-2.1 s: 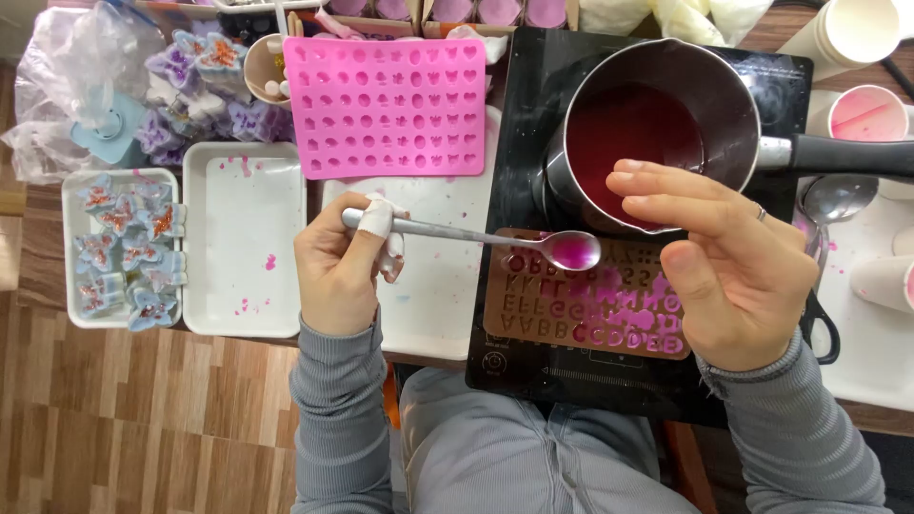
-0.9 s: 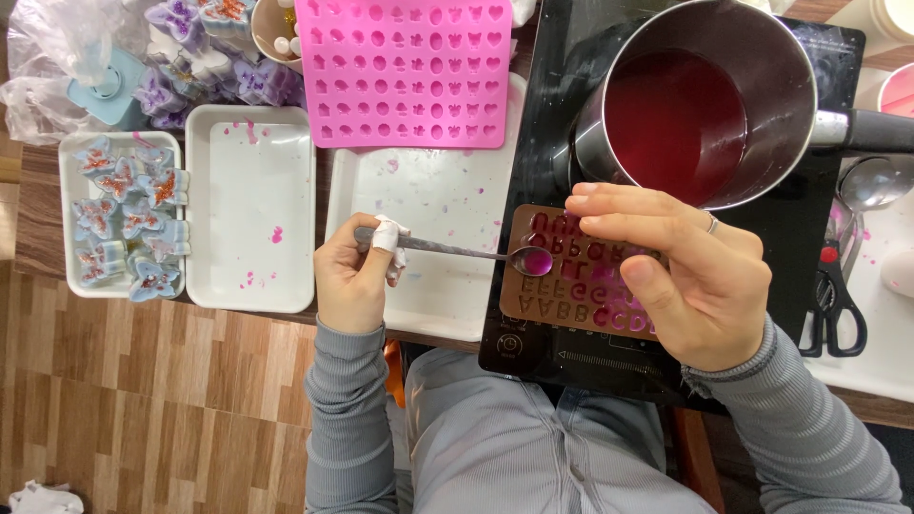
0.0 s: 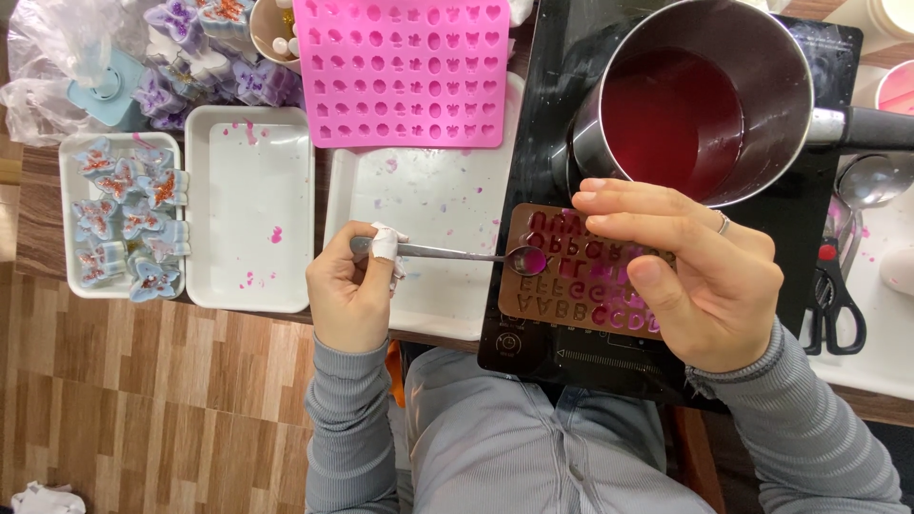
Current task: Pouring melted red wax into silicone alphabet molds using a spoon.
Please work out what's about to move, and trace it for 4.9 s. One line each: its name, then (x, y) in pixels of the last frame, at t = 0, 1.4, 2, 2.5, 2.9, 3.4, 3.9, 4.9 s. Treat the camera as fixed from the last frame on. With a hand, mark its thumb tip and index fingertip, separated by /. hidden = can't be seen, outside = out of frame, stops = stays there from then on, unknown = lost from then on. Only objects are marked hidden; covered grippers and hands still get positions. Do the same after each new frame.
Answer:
long-handled metal spoon: (451, 254) (455, 247) (435, 250) (438, 254) (446, 257) (456, 264) (444, 248) (606, 117)
left hand: (390, 235)/(399, 242) (366, 221)/(384, 234) (367, 228)/(379, 241) (382, 235)/(385, 242) (395, 244)/(393, 240) (410, 254)/(407, 247) (353, 227)/(367, 237) (538, 75)/(548, 90)
right hand: (631, 249)/(606, 217) (677, 234)/(647, 203) (671, 235)/(642, 200) (665, 245)/(641, 205) (666, 243)/(642, 203) (673, 241)/(646, 202) (738, 226)/(697, 191) (884, 180)/(819, 138)

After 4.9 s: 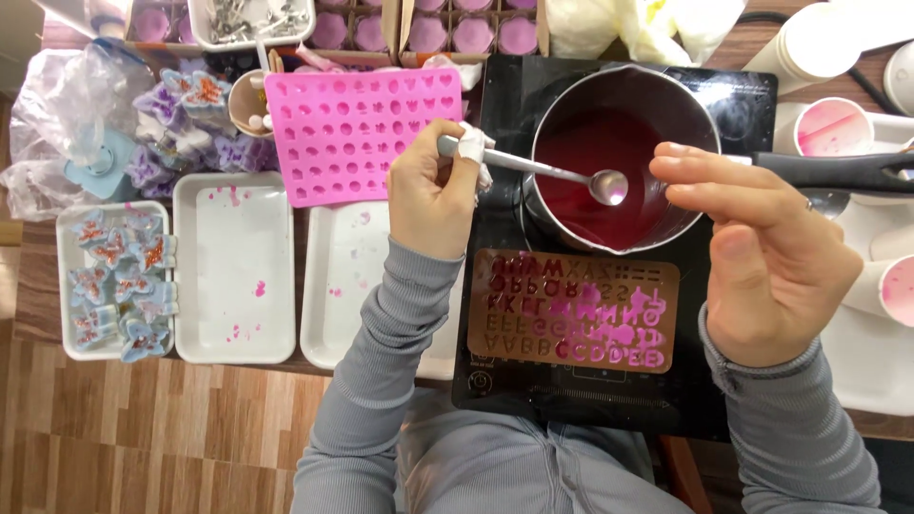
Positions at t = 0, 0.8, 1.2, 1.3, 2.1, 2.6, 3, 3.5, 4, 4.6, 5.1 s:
long-handled metal spoon: (537, 167) (548, 181) (514, 191) (507, 199) (449, 256) (419, 279) (412, 281) (409, 281) (408, 282) (401, 285) (410, 278)
left hand: (473, 137)/(485, 148) (470, 144)/(485, 157) (425, 163)/(442, 172) (416, 173)/(434, 179) (361, 237)/(376, 243) (341, 264)/(358, 271) (345, 267)/(359, 276) (344, 266)/(358, 277) (343, 268)/(355, 276) (337, 270)/(350, 279) (327, 263)/(341, 271)
right hand: (729, 221)/(689, 185) (758, 198)/(714, 174) (692, 198)/(653, 170) (672, 207)/(633, 180) (583, 254)/(551, 218) (573, 258)/(546, 220) (570, 259)/(542, 222) (571, 263)/(546, 225) (572, 265)/(547, 223) (572, 268)/(550, 226) (591, 258)/(565, 218)

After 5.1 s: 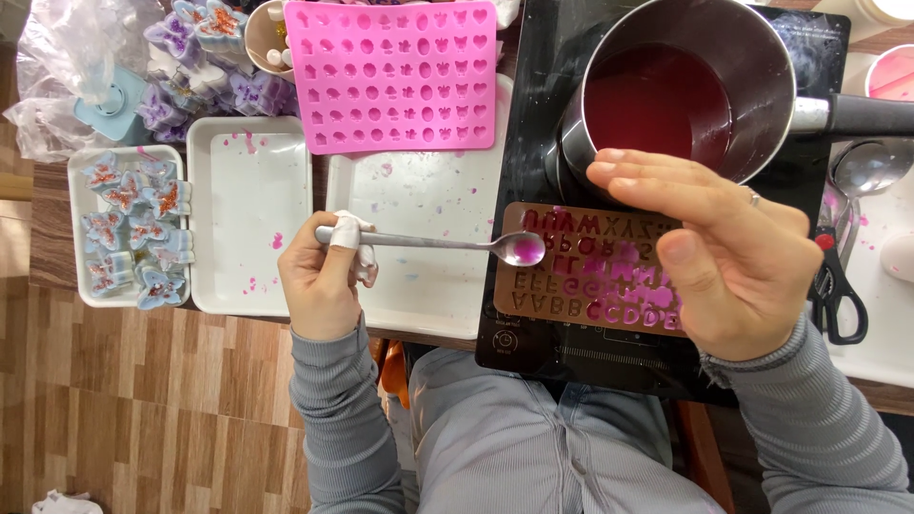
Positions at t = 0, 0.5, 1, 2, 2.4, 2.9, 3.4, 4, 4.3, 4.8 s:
long-handled metal spoon: (434, 241) (472, 212) (457, 227) (427, 244) (429, 251) (427, 254) (450, 251) (565, 250) (580, 254) (712, 222)
left hand: (347, 221)/(362, 230) (373, 187)/(388, 194) (369, 198)/(382, 207) (365, 218)/(374, 231) (370, 231)/(375, 242) (371, 237)/(371, 243) (391, 233)/(394, 235) (548, 277)/(549, 252) (581, 280)/(577, 255) (534, 250)/(514, 231)
right hand: (662, 223)/(629, 175) (736, 208)/(693, 161) (739, 203)/(694, 160) (714, 213)/(676, 168) (714, 213)/(676, 166) (714, 212)/(676, 167) (684, 221)/(663, 182) (583, 285)/(580, 236) (584, 283)/(591, 236) (732, 214)/(820, 155)

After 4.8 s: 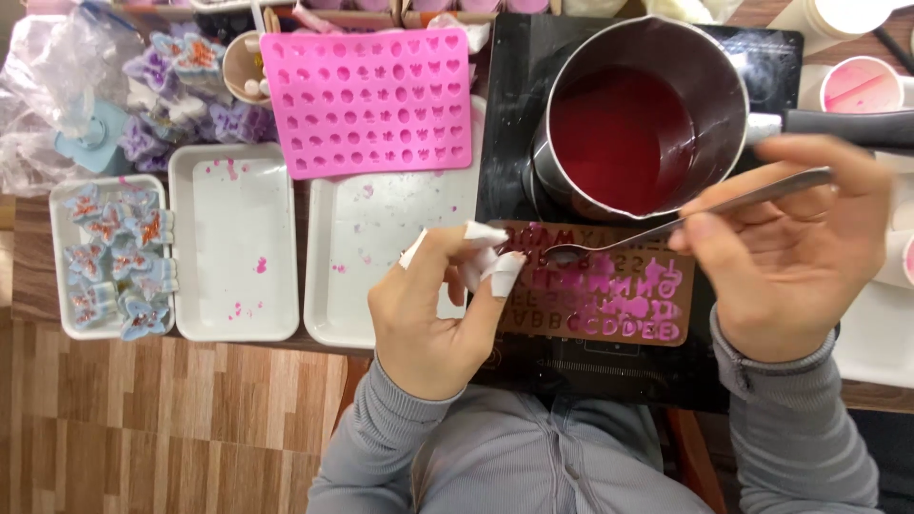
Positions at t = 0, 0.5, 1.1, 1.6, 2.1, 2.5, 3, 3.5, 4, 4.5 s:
long-handled metal spoon: (683, 221) (792, 172) (682, 145) (623, 147) (579, 121) (590, 137) (573, 144) (541, 164) (485, 237) (485, 258)
left hand: (514, 255)/(494, 237) (590, 221)/(592, 191) (560, 204)/(562, 166) (617, 148)/(614, 117) (550, 91)/(551, 85) (544, 98)/(556, 113) (493, 99)/(514, 113) (443, 117)/(469, 132) (398, 196)/(421, 209) (423, 216)/(438, 229)
right hand: (701, 213)/(776, 155) (882, 158)/outside (729, 129)/(738, 108) (658, 165)/(711, 111) (757, 187)/(799, 149) (751, 183)/(786, 147) (783, 180)/(813, 145) (772, 175)/(806, 147) (756, 201)/(782, 168) (693, 215)/(698, 191)

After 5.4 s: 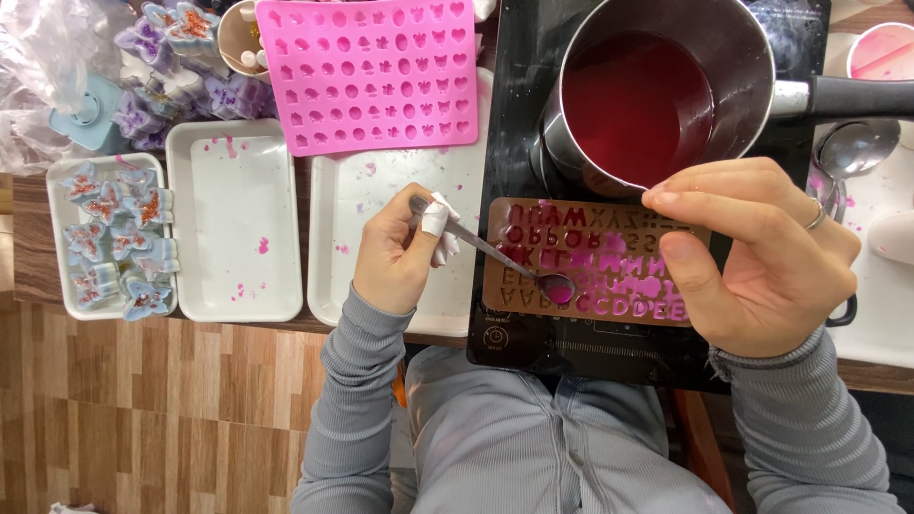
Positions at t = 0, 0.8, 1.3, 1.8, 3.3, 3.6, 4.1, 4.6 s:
long-handled metal spoon: (491, 250) (494, 254) (497, 258) (496, 261) (541, 101) (561, 84) (593, 101) (563, 103)
left hand: (441, 208)/(450, 221) (448, 215)/(454, 223) (456, 222)/(460, 227) (455, 227)/(460, 230) (439, 42)/(462, 69) (493, 32)/(505, 53) (520, 41)/(533, 64) (470, 48)/(491, 66)
right hand: (663, 220)/(672, 194) (663, 226)/(672, 200) (664, 227)/(673, 201) (664, 228)/(674, 203) (794, 108)/(806, 67) (794, 85)/(807, 46) (799, 90)/(817, 54) (794, 103)/(805, 71)

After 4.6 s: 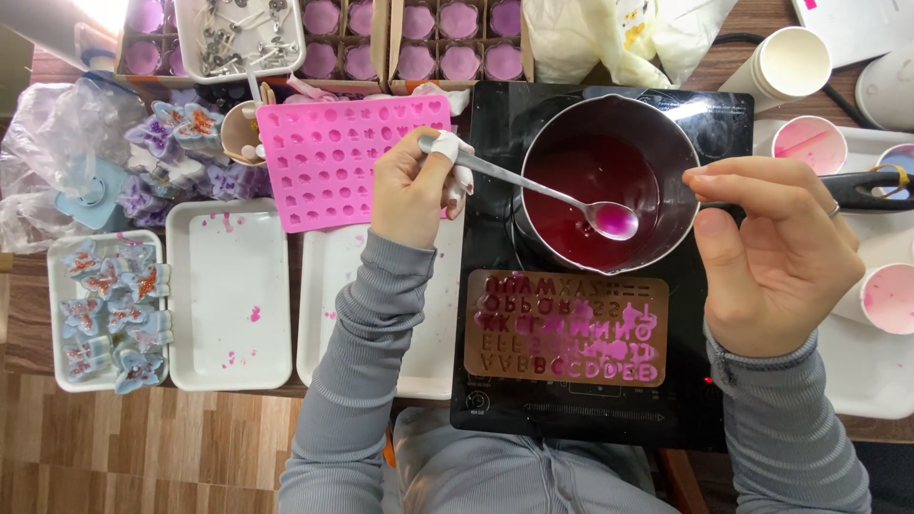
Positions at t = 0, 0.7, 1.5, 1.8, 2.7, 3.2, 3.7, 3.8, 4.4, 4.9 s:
long-handled metal spoon: (528, 184) (459, 254) (440, 294) (439, 294) (440, 290) (437, 286) (429, 285) stops
left hand: (446, 141)/(465, 154) (374, 208)/(394, 222) (381, 254)/(392, 266) (384, 253)/(393, 265) (387, 250)/(396, 263) (379, 248)/(389, 259) (369, 244)/(378, 257) (371, 245)/(379, 257) stops
right hand: (707, 203)/(711, 180) (686, 219)/(693, 205) (626, 255)/(629, 238) (628, 257)/(632, 239) (636, 258)/(641, 240) (639, 255)/(644, 241) (640, 256)/(644, 241) (641, 256)/(644, 241) (637, 259)/(643, 242) (636, 261)/(647, 242)

